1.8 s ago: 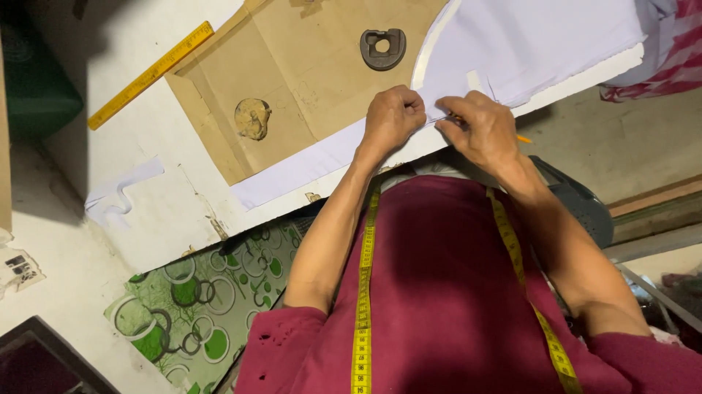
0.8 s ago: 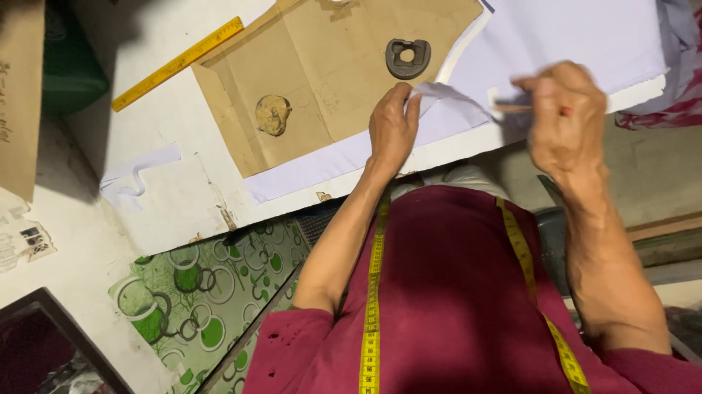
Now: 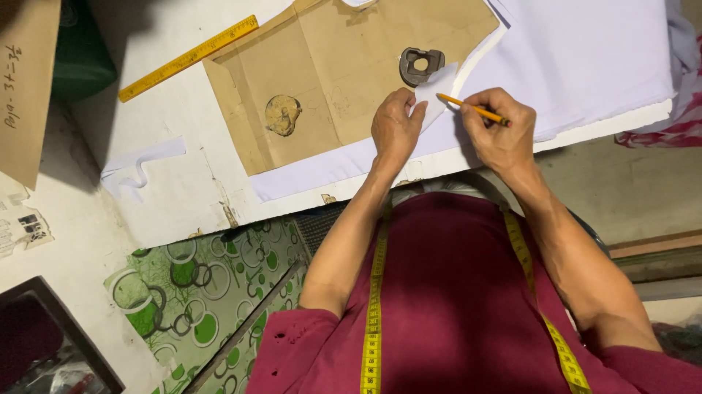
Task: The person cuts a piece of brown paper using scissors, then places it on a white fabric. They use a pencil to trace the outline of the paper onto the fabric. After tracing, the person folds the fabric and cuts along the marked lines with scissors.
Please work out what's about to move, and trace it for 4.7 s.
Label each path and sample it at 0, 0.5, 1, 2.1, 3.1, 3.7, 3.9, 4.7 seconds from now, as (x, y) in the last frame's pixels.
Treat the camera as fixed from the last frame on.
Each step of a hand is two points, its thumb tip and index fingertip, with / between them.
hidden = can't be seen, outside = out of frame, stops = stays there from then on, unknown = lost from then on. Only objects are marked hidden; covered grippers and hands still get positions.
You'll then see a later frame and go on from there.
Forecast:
yellow pencil: (474, 108) (475, 104) (508, 136) (541, 140) (531, 129) (523, 125) (523, 124) (558, 105)
cut white fabric piece: (332, 165) (333, 165) (340, 162) (356, 159) (362, 160) (359, 158) (359, 155) (338, 164)
left hand: (422, 105)/(415, 106) (423, 105)/(414, 103) (449, 122)/(441, 110) (471, 128)/(469, 132) (472, 128)/(469, 131) (472, 126)/(473, 126) (475, 130)/(475, 114) (423, 108)/(406, 86)
right hand: (464, 106)/(467, 106) (466, 101)/(466, 102) (493, 132)/(491, 132) (522, 131)/(519, 138) (508, 132)/(502, 131) (497, 130)/(495, 130) (496, 126)/(495, 126) (539, 80)/(497, 103)

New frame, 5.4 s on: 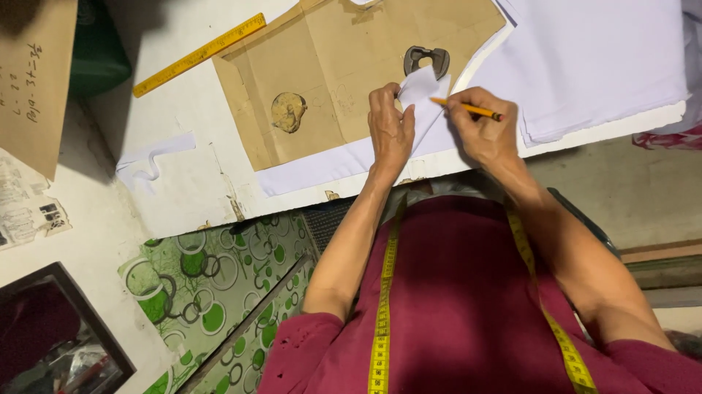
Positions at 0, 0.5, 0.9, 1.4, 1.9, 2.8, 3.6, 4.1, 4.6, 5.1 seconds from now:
yellow pencil: (467, 108) (532, 129) (531, 142) (549, 153) (502, 122) (493, 108) (494, 115) (509, 112) (499, 108) (497, 109)
cut white fabric piece: (332, 165) (340, 160) (345, 160) (345, 160) (351, 156) stops
left hand: (408, 107)/(399, 88) (413, 114)/(418, 107) (457, 127)/(425, 98) (458, 127)/(426, 99) (465, 140)/(466, 127) (454, 116)/(457, 113) (460, 123)/(464, 119) (439, 118)/(437, 112) (461, 127)/(464, 112) (461, 132)/(461, 112)
right hand: (448, 104)/(444, 104) (512, 118)/(508, 118) (512, 130)/(506, 132) (534, 136)/(524, 146) (495, 132)/(505, 134) (467, 118)/(471, 110) (470, 123)/(475, 127) (474, 119)/(483, 129) (470, 115)/(474, 125) (470, 113)/(471, 122)

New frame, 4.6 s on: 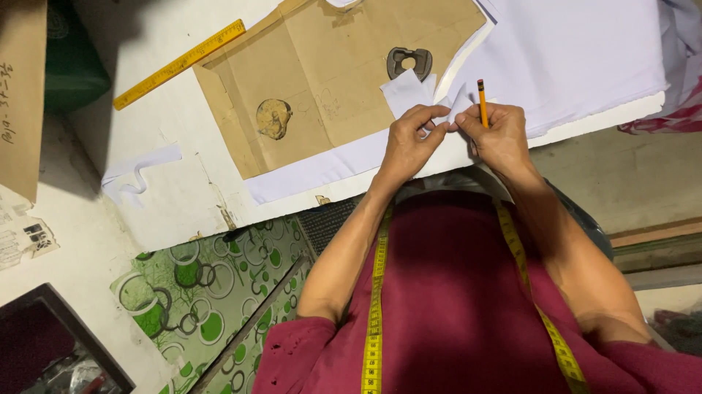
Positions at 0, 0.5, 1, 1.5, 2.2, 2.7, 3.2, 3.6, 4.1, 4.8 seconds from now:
yellow pencil: (483, 107) (480, 107) (477, 107) (499, 120) (452, 120) (448, 121) (499, 140) (501, 136) (530, 153) (562, 155)
left hand: (446, 127)/(448, 112) (447, 132)/(445, 112) (451, 124)/(445, 110) (414, 116)/(404, 95) (399, 109)/(395, 101) (398, 110)/(388, 108) (435, 126)/(402, 100) (435, 130)/(401, 100) (435, 129)/(400, 99) (446, 127)/(437, 118)
right hand: (454, 115)/(459, 124) (454, 113)/(456, 122) (453, 111)/(454, 121) (483, 123)/(480, 133) (434, 116)/(434, 113) (432, 115)/(431, 115) (474, 131)/(471, 128) (475, 127)/(475, 127) (504, 140)/(507, 140) (543, 140)/(538, 157)

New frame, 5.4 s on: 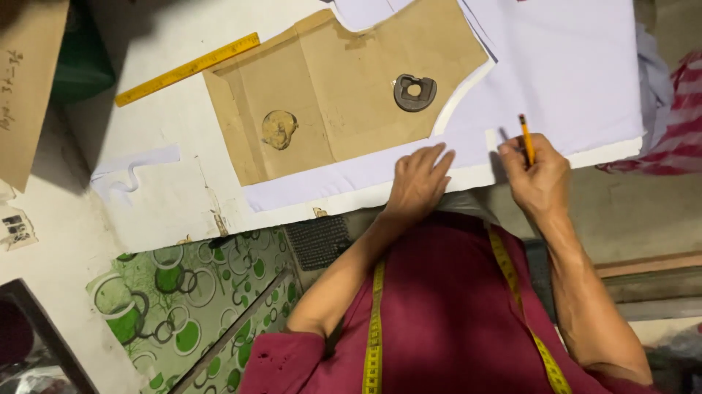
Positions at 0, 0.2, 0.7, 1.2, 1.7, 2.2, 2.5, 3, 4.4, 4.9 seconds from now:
yellow pencil: (528, 142) (502, 125) (490, 75) outside outside outside outside hidden hidden hidden
left hand: (444, 176)/(448, 151) (421, 157)/(417, 135) (414, 155)/(396, 123) (414, 155)/(403, 125) (415, 154)/(403, 125) (413, 157)/(402, 126) (413, 158)/(403, 126) (413, 158)/(404, 124) (422, 156)/(410, 127) (453, 162)/(437, 133)
right hand: (508, 148)/(512, 150) (501, 139)/(503, 131) (486, 92)/(492, 78) (490, 5)/outside outside outside outside (490, 58)/(500, 25) unknown

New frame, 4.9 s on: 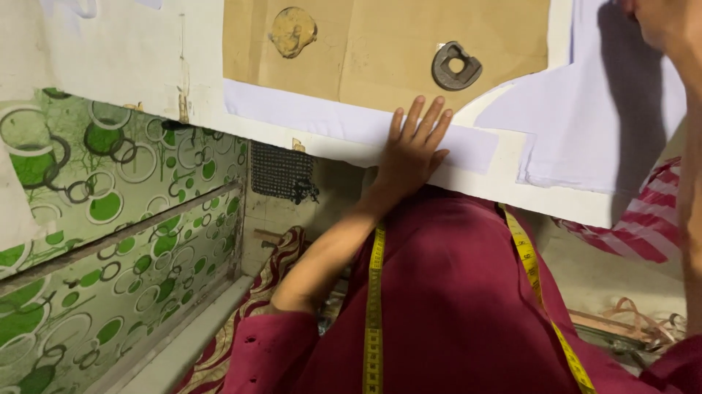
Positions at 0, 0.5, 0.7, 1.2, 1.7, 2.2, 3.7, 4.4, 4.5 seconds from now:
red-handled scissors: hidden (589, 124) (581, 141) (570, 121) (565, 115) (514, 132) stops
cut white fabric piece: (356, 125) (356, 125) (356, 125) (356, 125) (351, 122) (359, 121) (374, 95) (352, 90) (353, 91)
left hand: (451, 149)/(452, 112) (421, 160)/(411, 127) (322, 151)/(317, 134) (299, 139)/(302, 131) (324, 117)/(331, 113) (328, 112)/(336, 111) (294, 84)/(279, 79) (261, 87)/(259, 76) (246, 83)/(242, 74)

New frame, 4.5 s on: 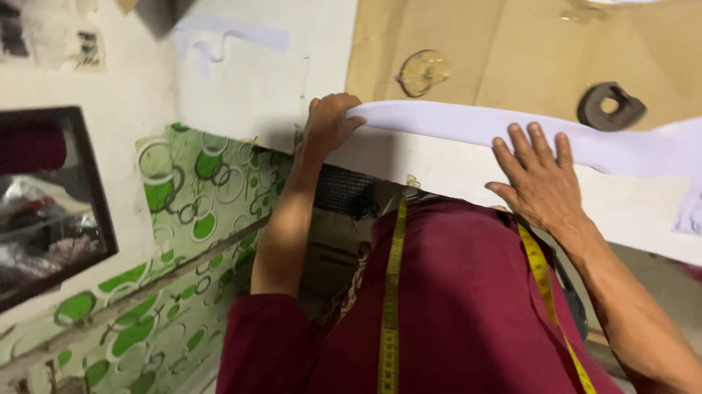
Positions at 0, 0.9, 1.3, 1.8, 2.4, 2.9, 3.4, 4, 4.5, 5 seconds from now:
round tan pattern weight: (422, 72) (422, 72) (422, 72) (418, 59) (385, 37) (393, 39) (319, 20) (317, 36) stops
left hand: (365, 118)/(361, 109) (347, 96)/(335, 106) (421, 94)/(401, 57) (424, 79)/(419, 38) (442, 123)/(452, 97) (399, 52)/(385, 27) (330, 35)/(310, 2) (360, 68)/(372, 52) (355, 69)/(364, 51) (431, 168)/(414, 122)

